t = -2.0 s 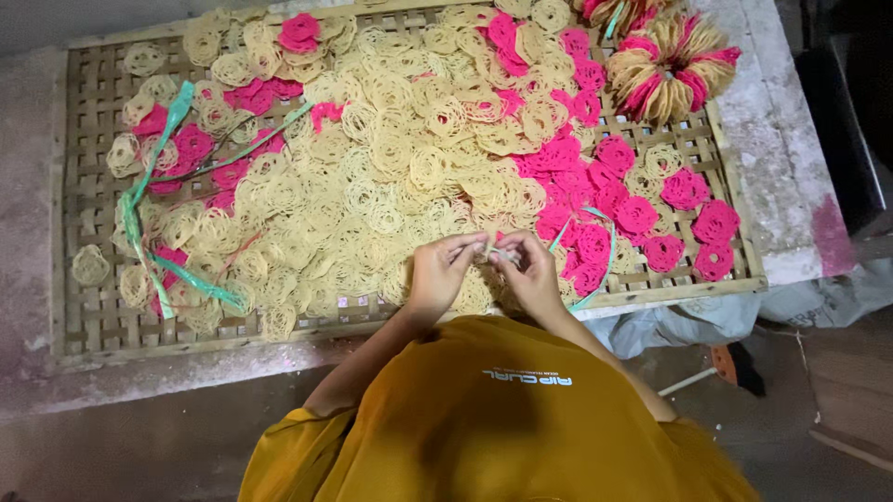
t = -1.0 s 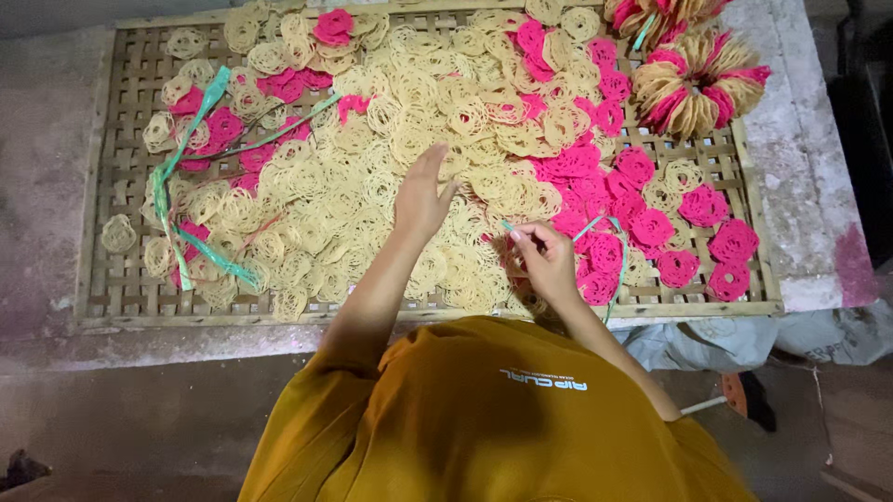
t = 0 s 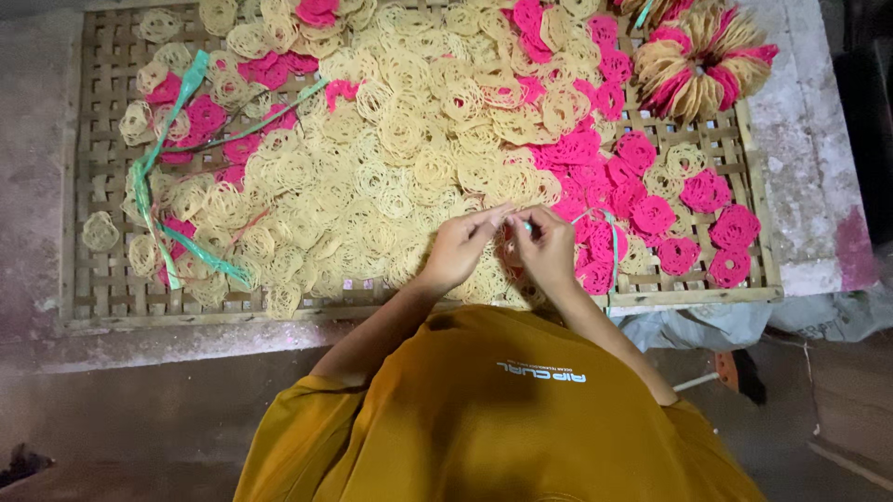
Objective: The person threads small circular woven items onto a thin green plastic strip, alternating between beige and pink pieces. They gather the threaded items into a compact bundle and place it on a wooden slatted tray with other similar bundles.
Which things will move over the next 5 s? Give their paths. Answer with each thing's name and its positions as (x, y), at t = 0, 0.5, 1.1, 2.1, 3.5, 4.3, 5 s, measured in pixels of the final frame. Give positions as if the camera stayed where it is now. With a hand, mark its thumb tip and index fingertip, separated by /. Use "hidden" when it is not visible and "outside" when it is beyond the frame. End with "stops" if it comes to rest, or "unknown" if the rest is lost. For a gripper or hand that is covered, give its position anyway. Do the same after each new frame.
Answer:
green plastic strip with threaded rounds: (516, 258) (553, 264) (534, 252) (513, 250) (536, 247) (525, 247) (547, 249)
beige woven round: hidden hidden (500, 168) (490, 206) hidden hidden hidden
beige woven round: hidden hidden hidden hidden (516, 158) (525, 207) hidden
left hand: (495, 217)/(510, 205) (533, 235)/(549, 219) (496, 193)/(510, 158) (481, 196)/(494, 182) (528, 193)/(534, 155) (514, 211)/(522, 204) (552, 196)/(568, 169)
right hand: (513, 219)/(514, 219) (567, 243)/(559, 214) (536, 227)/(534, 221) (514, 225)/(510, 231) (549, 218)/(543, 218) (522, 216)/(517, 218) (551, 224)/(544, 221)

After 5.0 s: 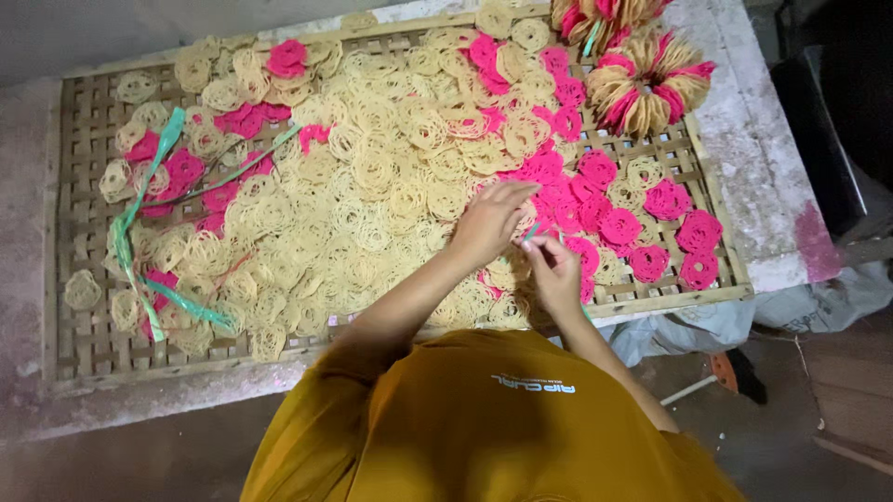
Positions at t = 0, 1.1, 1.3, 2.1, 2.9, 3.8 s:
green plastic strip with threaded rounds: (525, 268) (505, 268) (509, 268) (497, 267) (493, 271) (517, 270)
beige woven round: (523, 213) (499, 230) (508, 243) hidden hidden hidden
beige woven round: hidden hidden hidden (403, 207) (479, 234) (513, 250)
left hand: (524, 217)/(536, 190) (489, 246)/(502, 228) (494, 244)/(508, 233) (410, 213)/(406, 196) (472, 236)/(484, 221) (518, 251)/(526, 243)
right hand: (526, 244)/(520, 241) (504, 239)/(497, 235) (517, 246)/(508, 239) (493, 246)/(489, 245) (487, 239)/(482, 242) (536, 251)/(527, 236)

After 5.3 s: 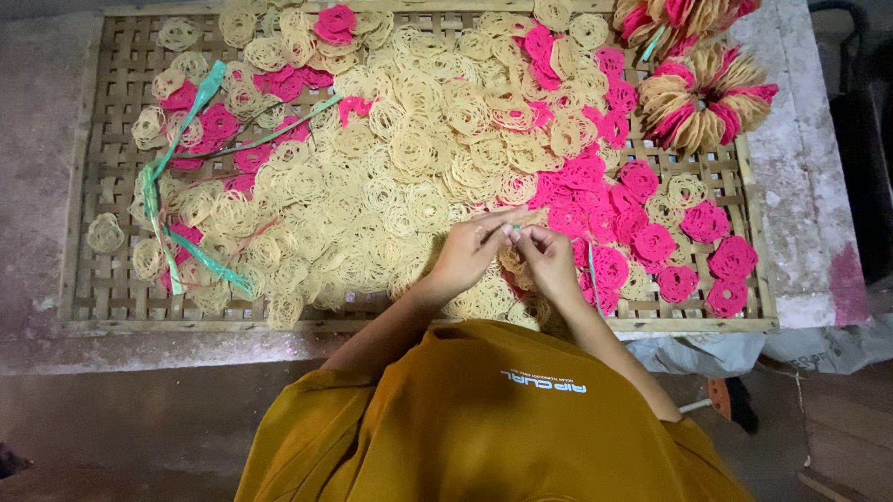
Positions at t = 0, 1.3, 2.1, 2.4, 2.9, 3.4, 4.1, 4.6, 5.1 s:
beige woven round: (525, 219) (521, 250) hidden hidden hidden hidden hidden hidden hidden
beige woven round: hidden hidden (479, 158) (488, 198) (507, 212) hidden hidden hidden hidden
pink woven round: hidden hidden hidden hidden hidden (538, 188) (490, 192) (503, 207) (512, 217)
left hand: (511, 229)/(526, 209) (512, 237)/(529, 226) (466, 155)/(471, 149) (466, 193)/(475, 184) (483, 208)/(497, 199) (534, 217)/(535, 183) (471, 190)/(475, 192) (489, 206)/(493, 206) (494, 224)/(501, 216)
right hand: (517, 235)/(509, 242) (537, 253)/(528, 239) (523, 240)/(516, 241) (511, 232)/(506, 241) (515, 230)/(509, 236) (529, 251)/(521, 255) (511, 233)/(507, 239) stops

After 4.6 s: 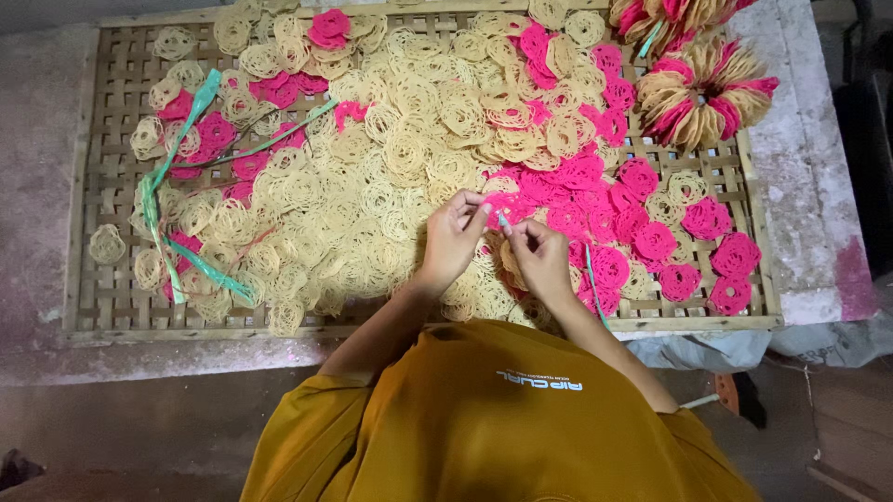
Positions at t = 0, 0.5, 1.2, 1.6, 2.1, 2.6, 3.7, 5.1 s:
green plastic strip with threaded rounds: (512, 255) (511, 259) (532, 269) (531, 259) (519, 248) (519, 256) (530, 248) (520, 246)
pink woven round: (501, 209) (511, 219) (531, 252) hidden hidden hidden hidden hidden
pink woven round: hidden hidden hidden (542, 188) (514, 188) (526, 218) hidden hidden
pink woven round: hidden hidden hidden hidden hidden hidden (559, 165) (513, 192)
left hand: (487, 209)/(491, 208) (492, 227)/(500, 218) (541, 224)/(556, 215) (538, 207)/(538, 179) (503, 187)/(508, 181) (516, 231)/(529, 218) (550, 169)/(554, 162) (497, 199)/(502, 184)
right hand: (509, 229)/(509, 242) (511, 229)/(513, 240) (548, 245)/(543, 231) (546, 241)/(537, 236) (527, 230)/(516, 235) (523, 228)/(513, 232) (552, 231)/(551, 227) (524, 218)/(523, 214)

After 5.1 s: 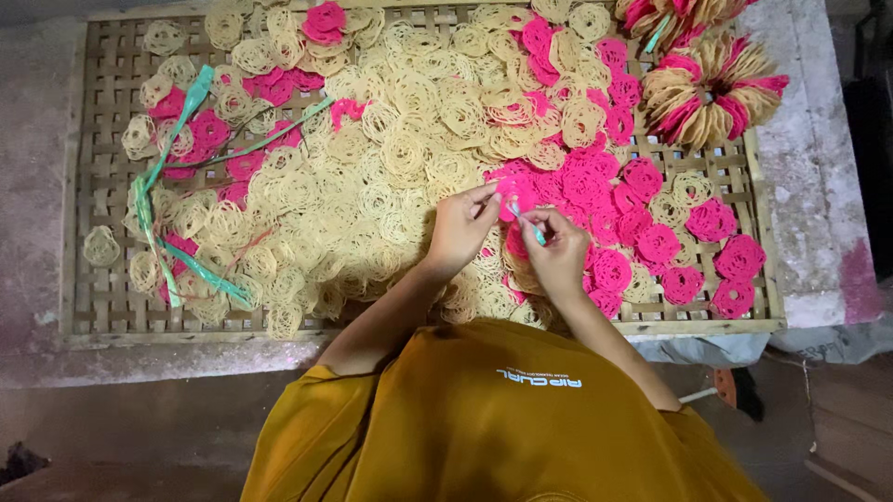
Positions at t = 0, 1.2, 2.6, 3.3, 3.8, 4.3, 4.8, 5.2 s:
pink woven round: (513, 194) (521, 227) hidden hidden hidden hidden hidden hidden
beige woven round: hidden hidden hidden (510, 193) (524, 208) (514, 219) (526, 230) hidden
left hand: (498, 201)/(503, 185) (508, 213)/(519, 203) (500, 188)/(508, 176) (496, 204)/(511, 186) (505, 217)/(525, 193) (510, 213)/(524, 202) (508, 198)/(523, 177) (448, 168)/(452, 147)
right hand: (525, 220)/(524, 216) (526, 220)/(526, 212) (535, 223)/(532, 219) (521, 220)/(518, 225) (526, 220)/(520, 221) (525, 226)/(521, 225) (546, 220)/(534, 219) (546, 202)/(539, 195)

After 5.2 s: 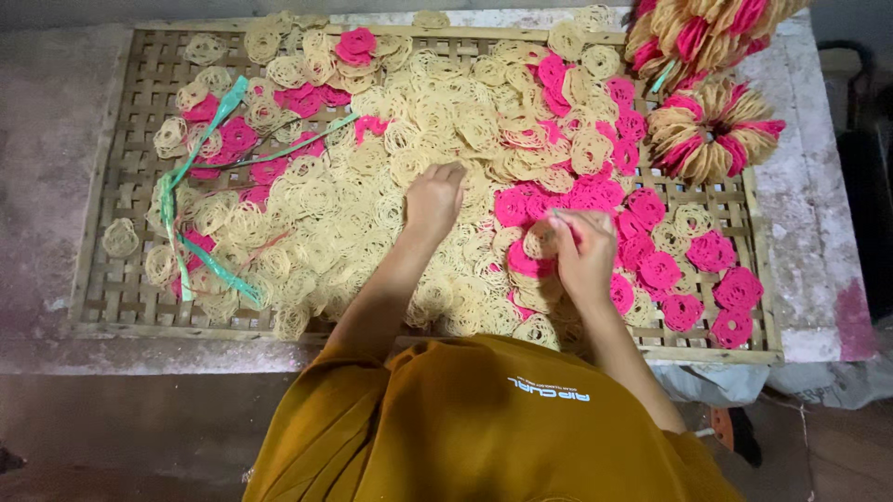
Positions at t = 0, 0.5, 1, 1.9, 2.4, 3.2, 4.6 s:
green plastic strip with threaded rounds: (536, 258) (520, 255) (521, 260) (527, 259) (520, 254) (515, 255) (532, 258)
beige woven round: (453, 176) (496, 196) (528, 221) (526, 242) hidden hidden hidden
beige woven round: hidden hidden hidden hidden (475, 199) (502, 208) hidden
left hand: (462, 185)/(467, 166) (474, 204)/(476, 180) (499, 237)/(521, 222) (530, 218)/(544, 208) (475, 206)/(485, 195) (489, 209)/(502, 198) (495, 222)/(497, 215)
right hand: (554, 223)/(548, 216) (522, 230)/(514, 229) (527, 227)/(523, 222) (544, 229)/(538, 225) (532, 237)/(523, 238) (518, 233)/(509, 241) (545, 236)/(538, 229)

